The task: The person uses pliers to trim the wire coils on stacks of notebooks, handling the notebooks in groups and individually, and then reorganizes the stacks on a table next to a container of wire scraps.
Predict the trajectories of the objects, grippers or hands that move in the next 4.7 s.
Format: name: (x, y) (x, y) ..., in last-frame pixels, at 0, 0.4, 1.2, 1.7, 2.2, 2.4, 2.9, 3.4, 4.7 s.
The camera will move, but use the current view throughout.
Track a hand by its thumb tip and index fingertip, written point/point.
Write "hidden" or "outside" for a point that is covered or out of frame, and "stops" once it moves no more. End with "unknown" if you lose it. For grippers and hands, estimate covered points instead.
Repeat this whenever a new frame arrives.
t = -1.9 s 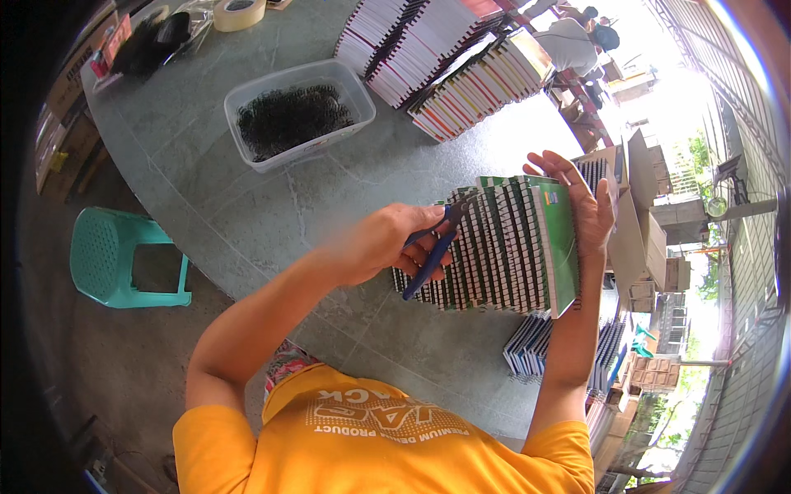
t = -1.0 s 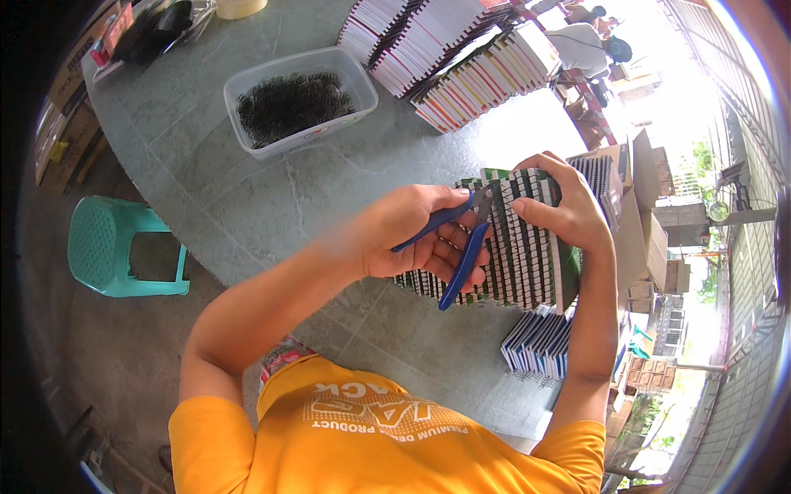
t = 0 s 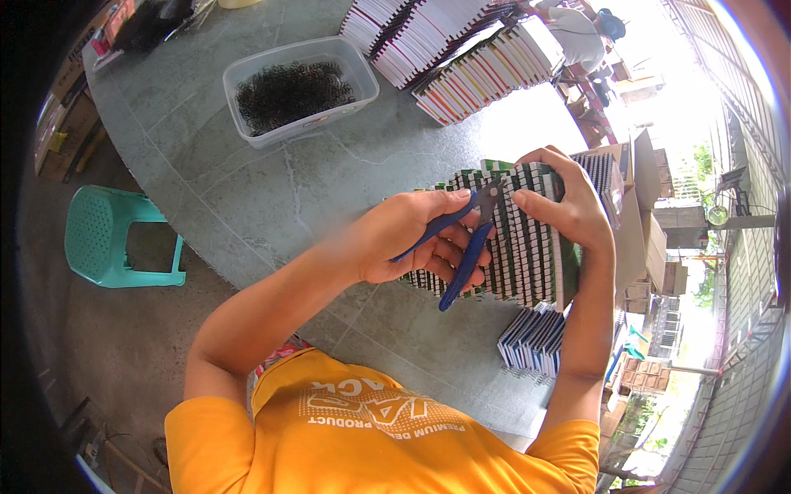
blue-handled cutting pliers: (466, 230) (452, 225) (470, 220) (472, 219) (472, 194) (360, 180) (410, 160) hidden (391, 221)
stack of green spiral notebooks: (504, 237) (504, 237) (504, 237) (504, 237) (504, 237) (504, 237) (503, 238) (468, 258) (473, 219)
left hand: (460, 193)/(481, 234) (466, 213)/(455, 221) (465, 180)/(486, 223) (477, 179)/(485, 218) (469, 215)/(459, 208) (374, 207)/(360, 195) (409, 174)/(399, 171) (453, 208)/(452, 213) (423, 223)/(408, 207)

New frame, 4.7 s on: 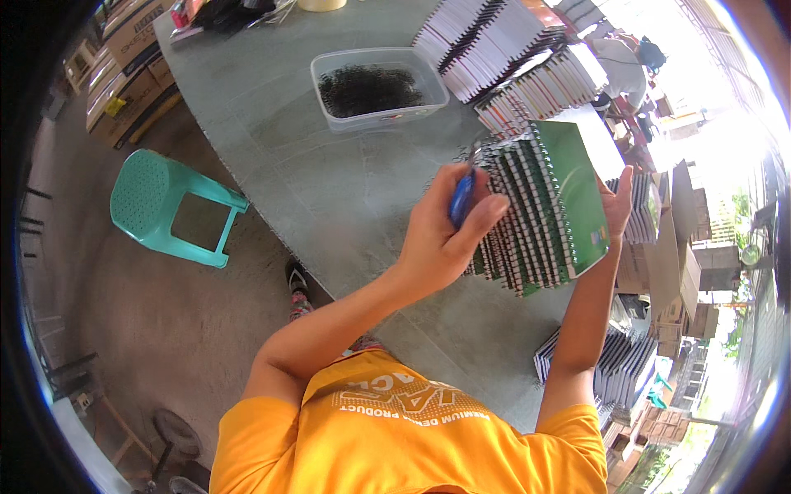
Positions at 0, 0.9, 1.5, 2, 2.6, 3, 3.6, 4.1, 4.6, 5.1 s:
blue-handled cutting pliers: (463, 194) (478, 242) (395, 230) (326, 247) (396, 213) (397, 192) (403, 197) (396, 192) (402, 198) (405, 192)
stack of green spiral notebooks: (529, 210) (524, 211) (419, 217) stops
left hand: (492, 195)/(478, 185) (493, 262)/(484, 243) (395, 237)/(404, 240) (322, 242)/(340, 244) (384, 225)/(386, 202) (401, 221)/(401, 204) (400, 224)/(402, 214) (396, 217)/(400, 198) (402, 216)/(405, 206) (398, 208)/(405, 196)
right hand: (625, 171)/(569, 153) (575, 219)/(548, 208) (565, 460)/(501, 484) outside (370, 150)/(386, 149) (428, 201)/(435, 195) (435, 196)/(438, 197) (433, 196)/(433, 198) (432, 198)/(434, 197) (436, 191)/(437, 192)

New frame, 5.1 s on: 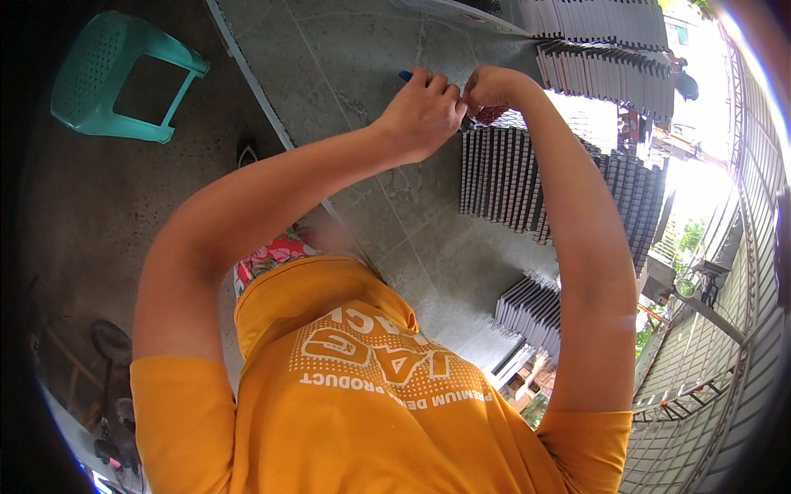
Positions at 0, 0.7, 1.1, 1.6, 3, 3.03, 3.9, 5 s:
blue-handled cutting pliers: (445, 104) (444, 112) (449, 112) (448, 112) (471, 125) (470, 125) (467, 113) (456, 147)
left hand: (430, 119)/(443, 108) (434, 128)/(447, 115) (433, 126)/(449, 104) (435, 126)/(450, 109) (443, 139)/(459, 115) (442, 138)/(458, 114) (456, 135)/(474, 110) (444, 157)/(436, 139)
right hand: (471, 112)/(470, 113) (479, 120)/(469, 119) (484, 118)/(472, 118) (481, 120)/(472, 115) (499, 122)/(485, 120) (499, 122)/(485, 120) (504, 120)/(492, 119) (505, 125)/(487, 117)

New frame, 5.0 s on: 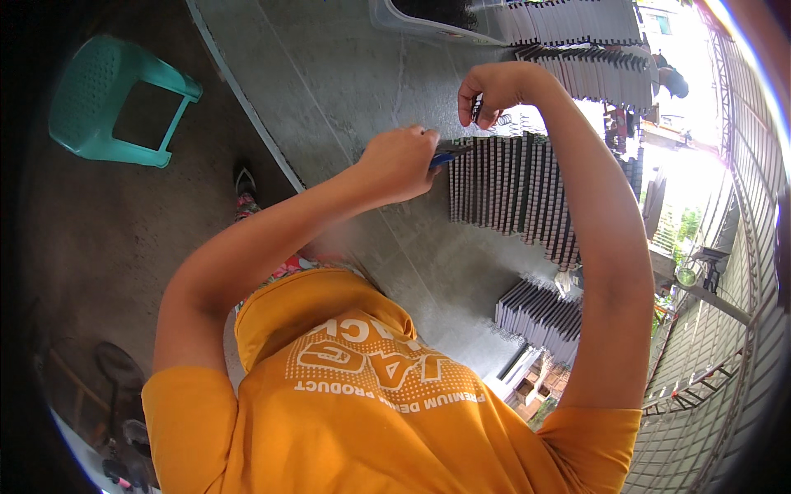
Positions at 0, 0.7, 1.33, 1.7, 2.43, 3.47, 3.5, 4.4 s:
blue-handled cutting pliers: (441, 158) (430, 147) (467, 138) (478, 132) (483, 135) (491, 138) (492, 139) (487, 132)
left hand: (430, 169)/(422, 152) (424, 169)/(419, 145) (456, 155)/(463, 134) (457, 145)/(469, 121) (464, 147)/(471, 126) (470, 150)/(484, 126) stops
right hand: (486, 133)/(469, 127) (481, 27)/(477, 11) (502, 134)/(494, 137) (511, 134)/(504, 140) (512, 134)/(501, 134) (528, 132)/(519, 135) (529, 134)/(521, 137) (528, 139)/(525, 137)

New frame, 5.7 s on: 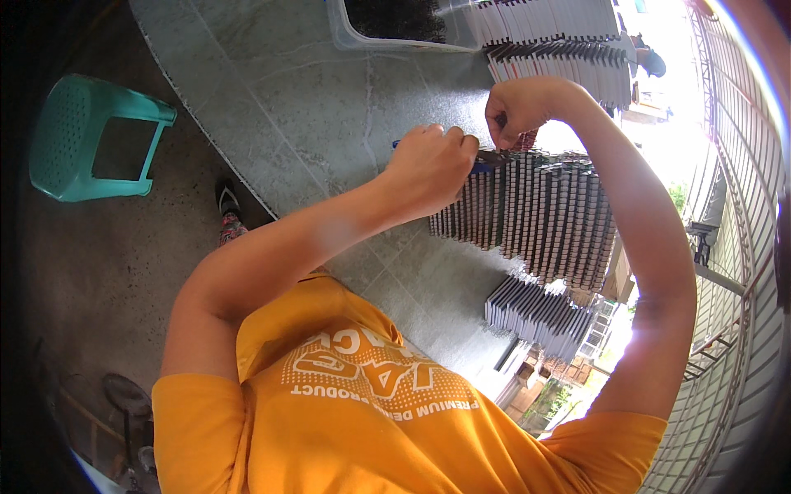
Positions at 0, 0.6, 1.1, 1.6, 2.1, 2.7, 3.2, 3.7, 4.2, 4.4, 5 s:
blue-handled cutting pliers: (475, 162) (482, 157) (489, 151) (491, 153) (492, 149) (494, 153) (500, 162) (499, 169) (492, 169) (446, 172) (377, 156)
left hand: (449, 177)/(459, 153) (452, 174)/(467, 141) (462, 162)/(469, 144) (464, 165)/(479, 139) (464, 162)/(482, 132) (465, 163)/(476, 140) (467, 176)/(484, 151) (468, 184)/(484, 156) (474, 180)/(479, 159) (456, 190)/(443, 174) (393, 166)/(380, 170)
right hand: (507, 148)/(503, 144) (509, 145)/(503, 144) (517, 145)/(505, 144) (520, 145)/(511, 144) (523, 146)/(511, 143) (521, 147)/(508, 143) (523, 151)/(513, 148) (527, 161)/(519, 156) (529, 167)/(514, 157) (520, 155)/(504, 148) (452, 49)/(438, 7)

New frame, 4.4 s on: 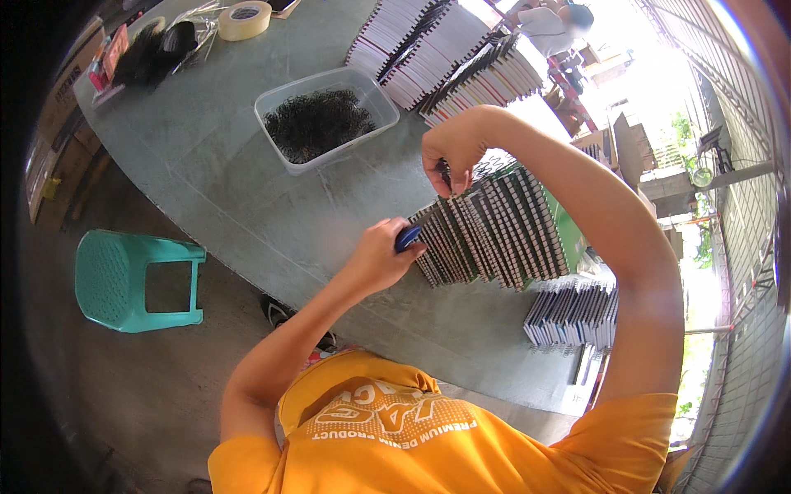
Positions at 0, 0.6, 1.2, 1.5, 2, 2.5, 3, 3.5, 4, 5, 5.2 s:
blue-handled cutting pliers: (408, 236) (352, 246) (447, 223) (437, 225) (448, 204) (457, 209) (465, 205) (463, 197) (461, 196) (416, 302) (399, 302)
left hand: (421, 247)/(408, 238) (364, 250)/(360, 255) (439, 233)/(435, 208) (438, 236)/(427, 212) (449, 217)/(435, 193) (453, 228)/(442, 198) (449, 228)/(445, 201) (446, 220)/(443, 189) (443, 217)/(442, 185) (406, 305)/(412, 296) (390, 306)/(393, 299)
right hand: (457, 194)/(445, 194) (359, 144)/(339, 113) (470, 199)/(465, 193) (464, 182)/(462, 186) (474, 182)/(471, 180) (477, 166)/(473, 178) (484, 183)/(481, 182) (475, 179)/(472, 183) (472, 177)/(471, 183) (357, 117)/(343, 105) (371, 109)/(361, 89)

